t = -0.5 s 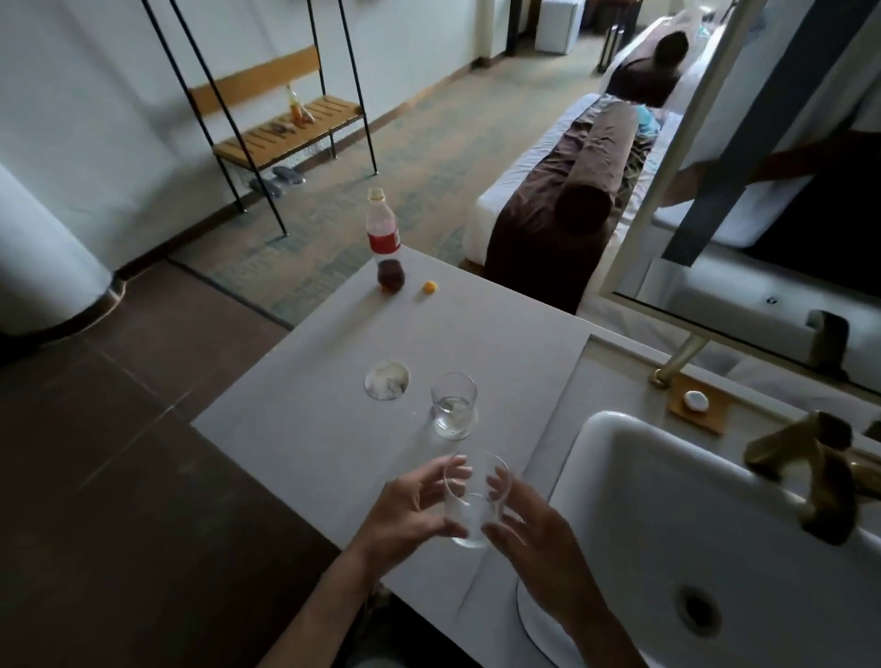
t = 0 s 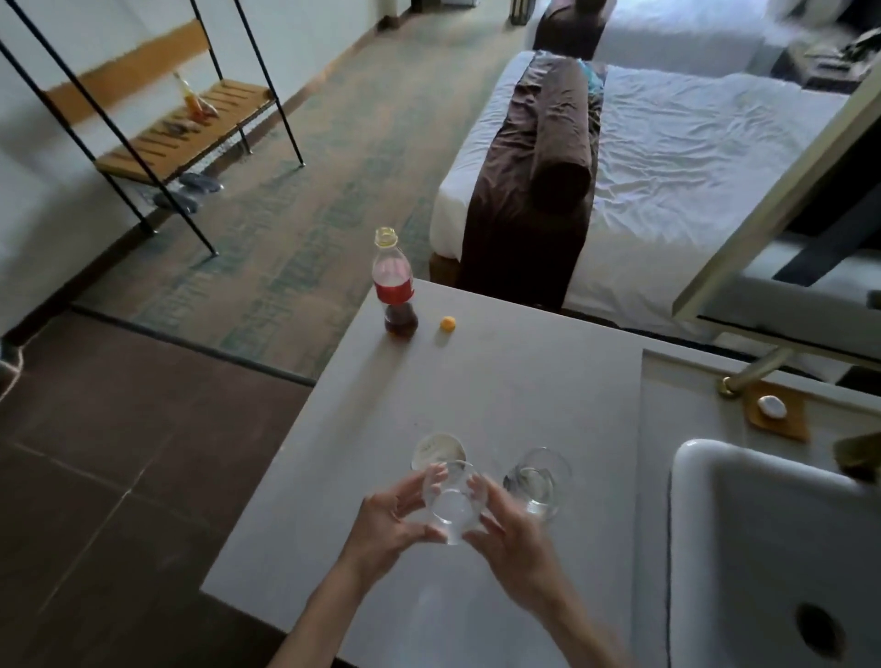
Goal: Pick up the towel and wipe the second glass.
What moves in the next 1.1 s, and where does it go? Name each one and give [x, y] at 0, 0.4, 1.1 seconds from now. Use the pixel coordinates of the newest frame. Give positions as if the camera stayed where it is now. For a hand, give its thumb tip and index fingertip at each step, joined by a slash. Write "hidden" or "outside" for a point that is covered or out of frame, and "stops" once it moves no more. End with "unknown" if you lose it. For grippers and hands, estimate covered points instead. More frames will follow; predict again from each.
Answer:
clear drinking glass: [453, 500] [433, 451] [438, 449]
left hand: [453, 545]/[440, 470] [424, 483]/[425, 424] [431, 476]/[435, 419]
right hand: [470, 536]/[468, 481] [435, 484]/[441, 439] [444, 484]/[456, 444]

